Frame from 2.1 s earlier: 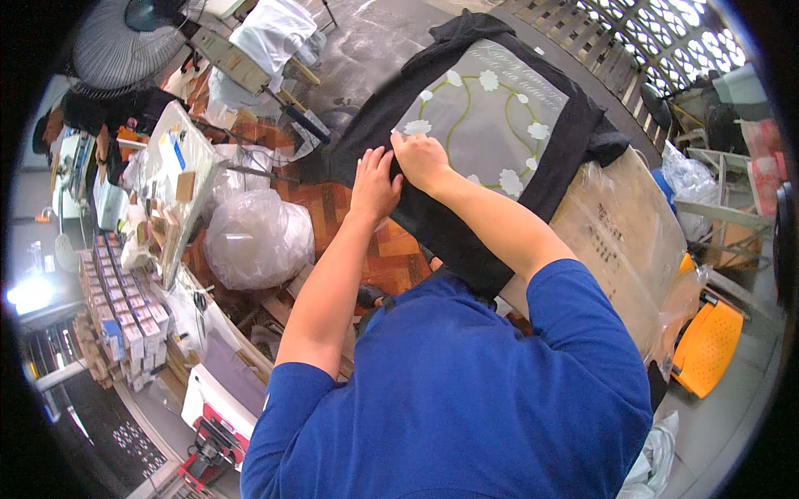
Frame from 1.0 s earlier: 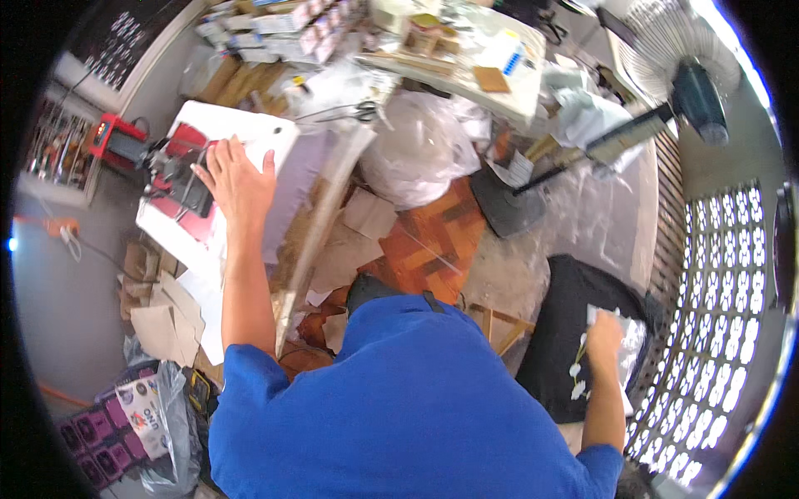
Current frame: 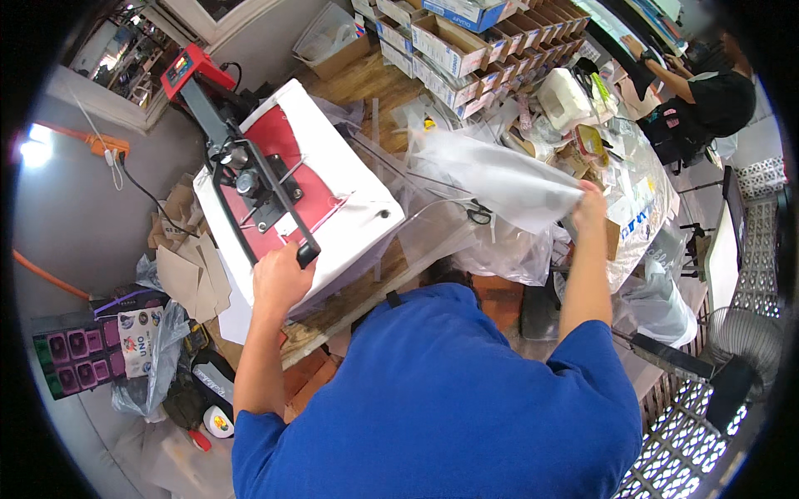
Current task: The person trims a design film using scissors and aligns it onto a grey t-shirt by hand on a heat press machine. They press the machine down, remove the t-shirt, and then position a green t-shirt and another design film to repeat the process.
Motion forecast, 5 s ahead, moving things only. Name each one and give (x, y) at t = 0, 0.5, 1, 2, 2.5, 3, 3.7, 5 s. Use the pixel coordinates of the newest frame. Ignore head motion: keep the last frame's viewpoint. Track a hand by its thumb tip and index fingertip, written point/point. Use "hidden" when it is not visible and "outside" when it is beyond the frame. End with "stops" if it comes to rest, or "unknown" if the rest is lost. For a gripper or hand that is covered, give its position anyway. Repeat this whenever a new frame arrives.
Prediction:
translucent backing film: (499, 178) (423, 142) (400, 144) (433, 168) stops
red and white heat press lid with handle: (293, 193) (303, 171) (294, 165) (310, 171) (310, 171) (312, 169) (310, 176) (307, 175)
yellow and black tape measure: (429, 124) (429, 124) hidden hidden (438, 118) (617, 93) (606, 100) (606, 100)
left hand: (310, 260)/(296, 259) (311, 269)/(302, 268) (317, 274)/(307, 267) (310, 280)/(304, 270) (306, 279)/(301, 270) (306, 276)/(302, 271) (305, 280)/(298, 278) (293, 281)/(275, 275)
right hand: (582, 187)/(581, 178) (460, 148)/(462, 136) (420, 129)/(426, 125) (429, 139)/(425, 125) (453, 133)/(452, 110) (615, 89)/(615, 98) (494, 127)/(489, 115) (568, 220)/(569, 220)

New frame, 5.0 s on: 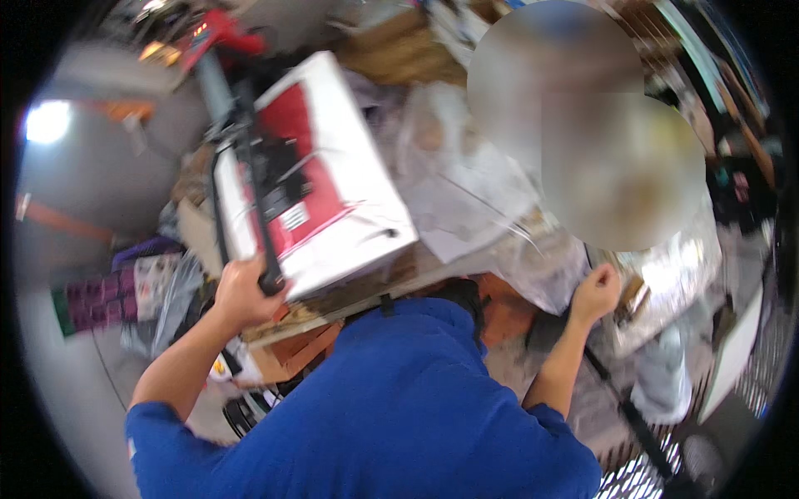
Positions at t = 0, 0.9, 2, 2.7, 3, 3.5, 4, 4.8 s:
red and white heat press lid with handle: (306, 181) (206, 133) stops
grey t-shirt with design film: hidden (363, 264) (337, 305) outside outside outside hidden hidden
left hand: (284, 288)/(269, 278) (285, 283)/(305, 269) (219, 392)/(223, 360) outside outside (471, 415)/(475, 409) (293, 390)/(295, 388) (404, 384)/(405, 385)
right hand: (599, 267)/(601, 267) (449, 225)/(457, 222) (448, 284)/(444, 280) outside outside (432, 487)/(434, 485) (381, 411)/(385, 401) (396, 371)/(389, 357)

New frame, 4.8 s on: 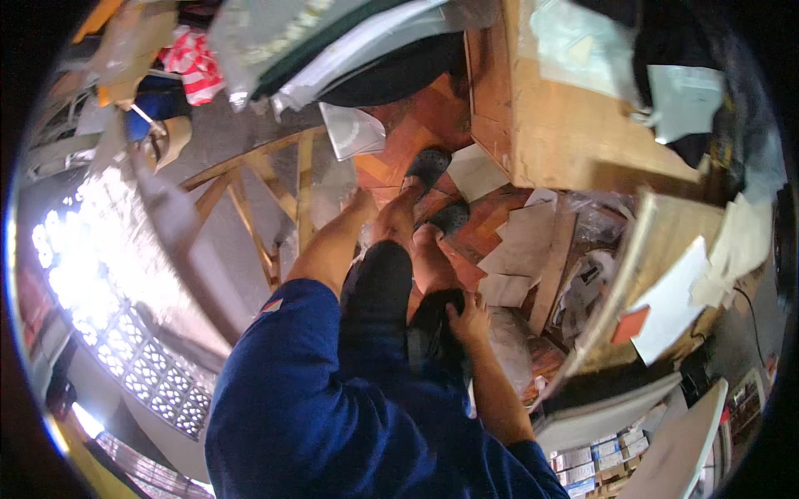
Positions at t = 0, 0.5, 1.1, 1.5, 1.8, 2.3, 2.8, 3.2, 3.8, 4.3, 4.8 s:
floral tennis racket design film: (352, 130) (315, 87) outside hidden hidden hidden hidden hidden hidden hidden hidden
floral tennis racket design film: (281, 31) (281, 31) (281, 31) (281, 31) (281, 31) (281, 31) (281, 31) (281, 31) outside hidden hidden
dark green t-shirt: (312, 50) (312, 50) (312, 50) (312, 50) (312, 50) (312, 50) (312, 50) (312, 50) (312, 50) outside (590, 427)
left hand: (374, 205)/(367, 195) (369, 150)/(369, 143) unknown
right hand: (448, 309)/(465, 290) (446, 291)/(463, 272) (527, 163)/(530, 156) (622, 47)/(617, 48) unknown

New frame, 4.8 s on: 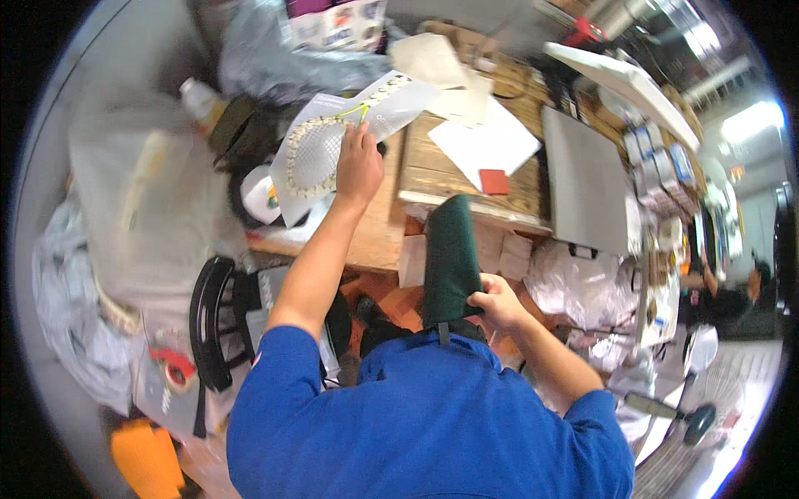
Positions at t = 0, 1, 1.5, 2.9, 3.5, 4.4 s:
floral tennis racket design film: (335, 143) (352, 140) stops
dark green t-shirt: (452, 262) (550, 305) (540, 319) (619, 226) (566, 205) (563, 222)
brown cardboard shirt insert: hidden hidden (478, 274) (546, 257) (546, 257) hidden
left hand: (377, 150)/(370, 136) (551, 306)/(562, 298) (468, 273)/(446, 277) (570, 159)/(564, 163) (534, 185)/(528, 191) (501, 220)/(490, 224)
right hand: (468, 301)/(456, 292) (568, 300)/(577, 296) (561, 335)/(566, 331) (674, 236)/(676, 241) (616, 223)/(600, 223) (618, 262)/(616, 269)

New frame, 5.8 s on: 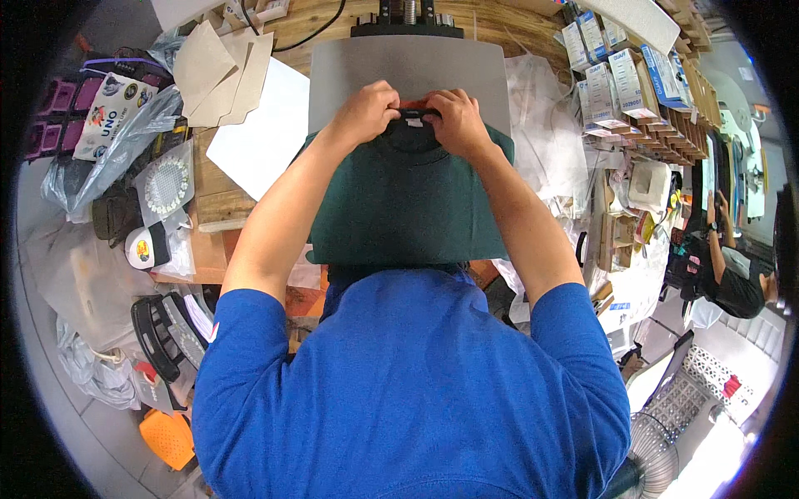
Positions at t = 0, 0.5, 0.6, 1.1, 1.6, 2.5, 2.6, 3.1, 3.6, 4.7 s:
dark green t-shirt: (409, 193) (409, 191) (410, 192) (409, 193) (405, 190) (412, 162) stops
blue and white open cardboard box: (667, 77) (667, 77) (667, 77) (667, 77) (667, 77) (667, 77) (667, 77) (658, 56) (662, 65) (662, 65)
left hand: (396, 114)/(392, 104) (394, 112)/(389, 106) (394, 112)/(388, 107) (393, 142)/(396, 111) (393, 151)/(396, 107) (379, 118)/(385, 78) (358, 105)/(353, 69) (288, 171)/(279, 155) (294, 171)/(281, 150) (381, 121)/(385, 105)
right hand: (429, 117)/(427, 107) (435, 114)/(433, 108) (435, 114)/(433, 109) (439, 127)/(444, 103) (403, 139)/(415, 113) (607, 170)/(606, 166) (645, 141)/(648, 138) (654, 80)/(659, 75) (684, 88)/(682, 80) (436, 87)/(436, 85)

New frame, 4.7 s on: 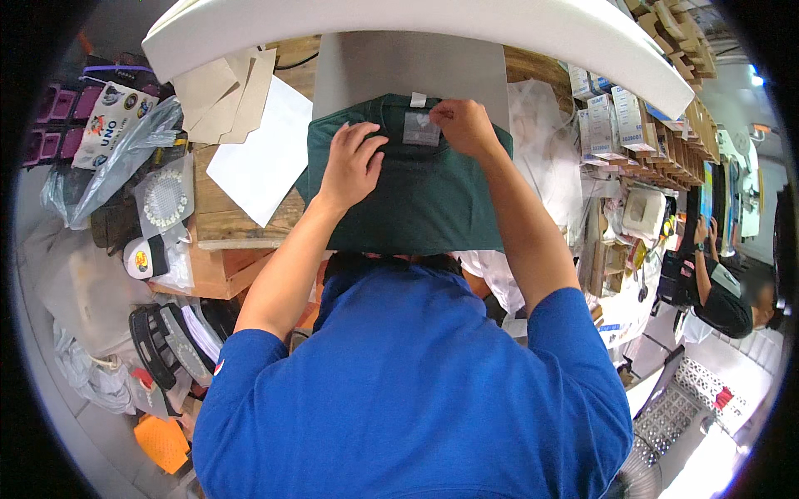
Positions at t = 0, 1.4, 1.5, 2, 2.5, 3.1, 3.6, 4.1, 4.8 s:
red and white heat press lid with handle: (418, 15) (418, 15) (418, 15) (418, 15) (418, 15) outside (410, 48) (290, 35) (430, 90)
dark green t-shirt: (406, 181) (406, 181) (406, 181) (406, 181) (406, 181) (408, 170) (374, 223) stops
small grey neck label film: (422, 128) (411, 157) (412, 156) (412, 155) (395, 140) (395, 140) hidden hidden hidden
left hand: (378, 155)/(383, 139) (399, 178)/(402, 160) (399, 178)/(402, 161) (397, 174)/(402, 158) (365, 164)/(362, 144) (326, 230)/(320, 206) (330, 212)/(327, 186) (310, 221)/(334, 196) (407, 75)/(405, 65)
right hand: (434, 119)/(434, 116) (422, 178)/(427, 161) (422, 178)/(427, 161) (423, 176)/(426, 158) (508, 158)/(511, 145) unknown

